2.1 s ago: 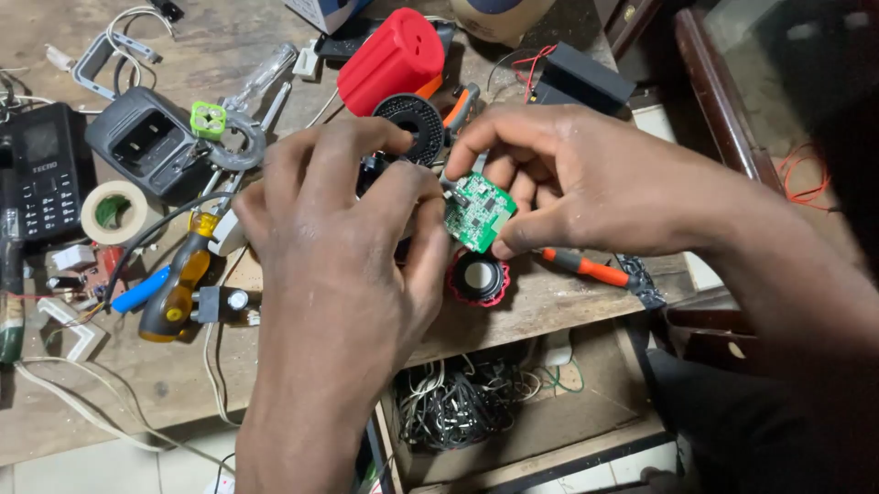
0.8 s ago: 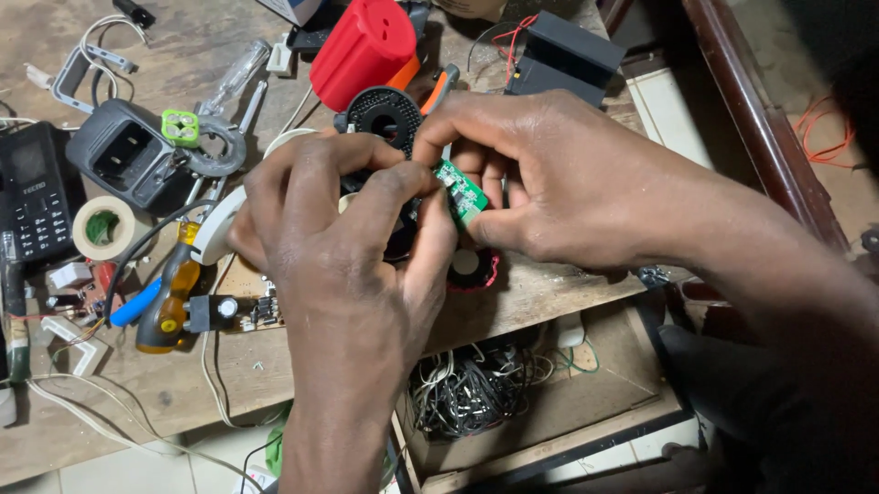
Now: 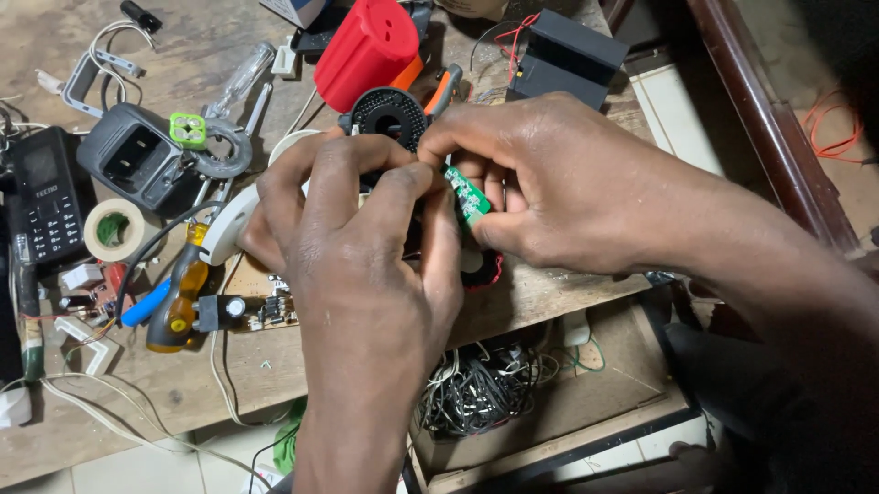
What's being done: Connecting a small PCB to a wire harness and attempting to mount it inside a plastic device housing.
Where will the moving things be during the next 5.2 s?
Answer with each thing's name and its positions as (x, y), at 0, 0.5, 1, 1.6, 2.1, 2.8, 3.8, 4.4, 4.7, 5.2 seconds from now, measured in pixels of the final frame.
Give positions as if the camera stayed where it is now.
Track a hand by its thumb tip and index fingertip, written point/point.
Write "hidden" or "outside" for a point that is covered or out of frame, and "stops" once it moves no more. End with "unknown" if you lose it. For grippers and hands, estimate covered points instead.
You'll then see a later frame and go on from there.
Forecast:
left hand: (437, 195)/(435, 176) (436, 204)/(431, 184) (435, 193)/(439, 178) (436, 200)/(435, 185) (435, 200)/(433, 182) (409, 200)/(415, 175) (423, 186)/(416, 191) (420, 209)/(415, 211) (420, 213)/(422, 213) (413, 209)/(428, 212)
right hand: (491, 217)/(434, 191) (486, 224)/(421, 193) (489, 220)/(428, 191) (489, 224)/(426, 194) (487, 227)/(433, 196) (473, 245)/(431, 190) stops

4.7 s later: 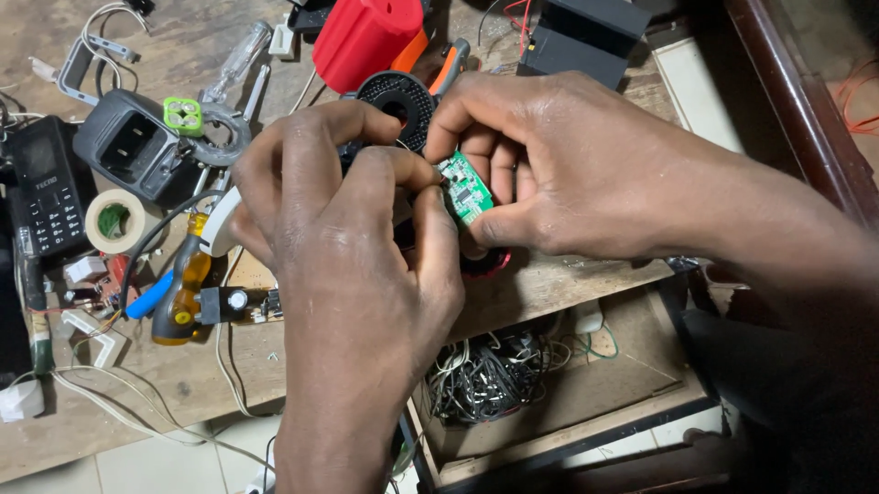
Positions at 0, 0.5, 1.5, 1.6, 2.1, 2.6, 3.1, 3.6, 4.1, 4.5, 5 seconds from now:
small green circuit board: (464, 188) (466, 187) (455, 186) (457, 182) (460, 178) (456, 179) (455, 174) stops
left hand: (425, 198)/(427, 198) (417, 194)/(434, 196) (427, 180)/(433, 182) (432, 176)/(431, 188) (419, 197)/(432, 191) (438, 187)/(436, 182) (436, 196)/(434, 198) (439, 191)/(426, 195) (444, 185)/(436, 196) (447, 185)/(433, 187) (440, 183)/(437, 194)
right hand: (479, 234)/(438, 180) (484, 233)/(439, 177) (474, 182)/(429, 162) (471, 187)/(428, 163) (475, 188)/(431, 163) (477, 192)/(430, 165) (471, 190)/(432, 164) (487, 188)/(435, 164) stops

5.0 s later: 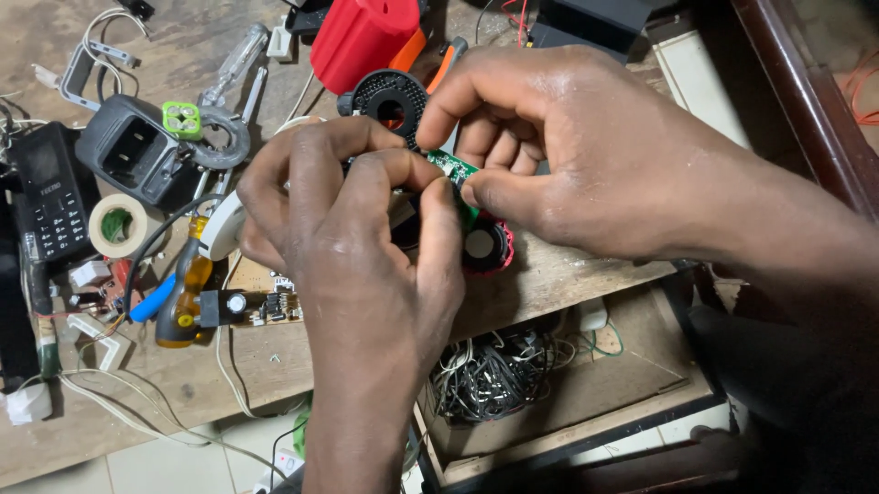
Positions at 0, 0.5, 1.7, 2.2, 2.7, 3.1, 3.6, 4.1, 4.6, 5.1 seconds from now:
small green circuit board: (455, 174) (453, 179) (455, 180) (455, 174) (454, 186) (459, 170) (478, 150) (465, 149) (455, 163) (448, 152)
left hand: (435, 185)/(432, 196) (437, 187)/(432, 197) (434, 188)/(434, 189) (433, 175)/(425, 184) (363, 154)/(369, 164) (349, 161)/(358, 166) (360, 174)/(371, 174) (405, 166)/(407, 170) (410, 154)/(416, 157) (419, 158)/(422, 166)
right hand: (484, 183)/(432, 163) (484, 181)/(425, 161) (486, 178)/(427, 154) (475, 173)/(424, 155) (482, 183)/(436, 163) (521, 151)/(452, 143) (507, 136)/(467, 120) (487, 141)/(459, 118) (472, 168)/(433, 140) (471, 176)/(432, 132)

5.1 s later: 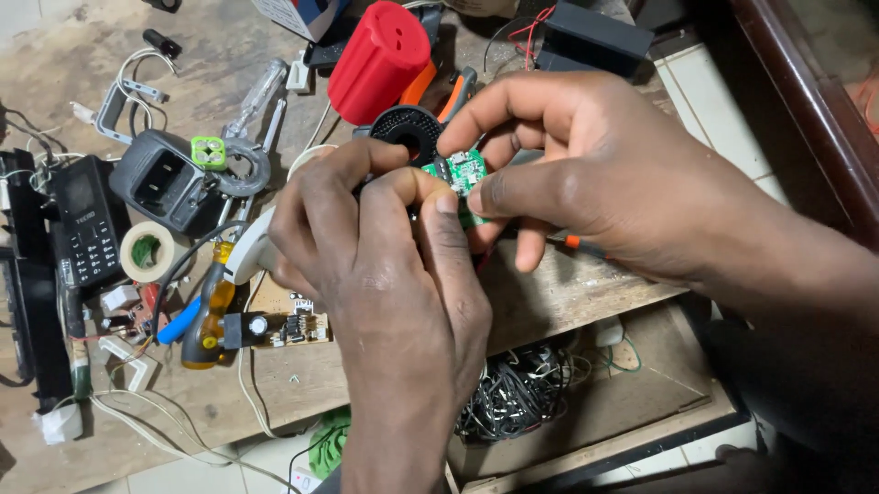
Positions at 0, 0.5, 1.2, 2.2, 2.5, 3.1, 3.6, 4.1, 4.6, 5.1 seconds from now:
small green circuit board: (460, 182) (462, 202) (464, 193) (459, 190) (466, 198) (463, 198) (460, 201) (467, 187) (467, 156) (463, 169)
left hand: (433, 193)/(436, 197) (429, 200)/(435, 199) (432, 188)/(435, 181) (399, 182)/(402, 173) (440, 205)/(449, 185) (444, 205)/(431, 178) (430, 199)/(421, 199) (416, 187)/(423, 201) (419, 183)/(434, 197) (426, 194)/(439, 200)
right hand: (482, 205)/(444, 163) (452, 192)/(439, 190) (461, 187)/(449, 177) (494, 183)/(439, 164) (494, 201)/(440, 176) (505, 180)/(441, 179) (484, 192)/(446, 173) (494, 171)/(467, 155) (503, 155)/(472, 118) (485, 173)/(462, 139)

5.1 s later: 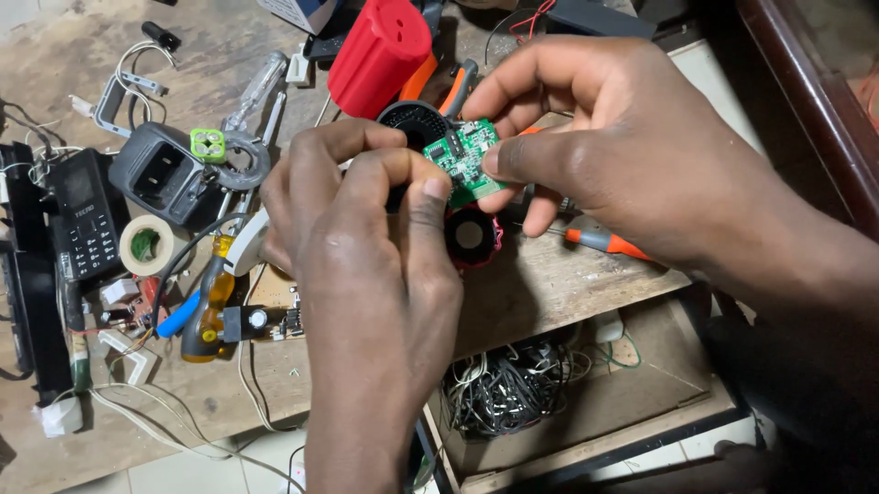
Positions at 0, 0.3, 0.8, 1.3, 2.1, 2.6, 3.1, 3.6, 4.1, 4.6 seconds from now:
small green circuit board: (466, 162) (470, 158) (474, 157) (476, 156) (480, 150) (470, 168) (480, 167) (483, 159) (484, 164) (483, 168)
left hand: (429, 187)/(441, 193) (449, 180)/(452, 186) (457, 175)/(459, 181) (452, 165)/(459, 176) (454, 166)/(465, 170) (445, 215)/(404, 124) (460, 217)/(409, 125) (456, 213)/(398, 145) (449, 211)/(401, 129) (465, 187)/(464, 162)
right hand: (488, 166)/(465, 131) (488, 169)/(461, 134) (497, 166)/(466, 131) (494, 168)/(468, 134) (478, 168)/(471, 162) (489, 165)/(482, 161) (499, 157)/(484, 151) (510, 147)/(488, 150) (503, 140)/(477, 138) (496, 151)/(461, 157)

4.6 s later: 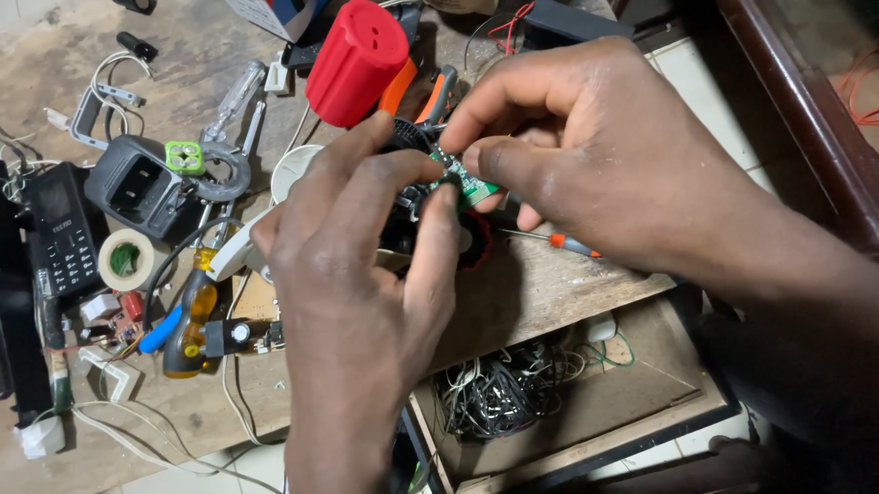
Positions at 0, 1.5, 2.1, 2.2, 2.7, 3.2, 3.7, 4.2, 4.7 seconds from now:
small green circuit board: (464, 177) (453, 171) (450, 170) (449, 169) (453, 173) (444, 172) (452, 179) stops
left hand: (446, 197)/(444, 172) (435, 183)/(432, 188) (433, 193)/(429, 194) (428, 193)/(429, 194) (439, 190)/(440, 179) (442, 195)/(432, 197) (452, 202)/(437, 197) (436, 205)/(438, 198) (442, 199)/(442, 191)
right hand: (476, 160)/(442, 166) (477, 178)/(417, 137) (477, 183)/(418, 142) (477, 185)/(416, 143) (482, 187)/(416, 148) (470, 179)/(414, 153) (489, 188)/(416, 162) (475, 191)/(419, 164) (491, 188)/(414, 158)

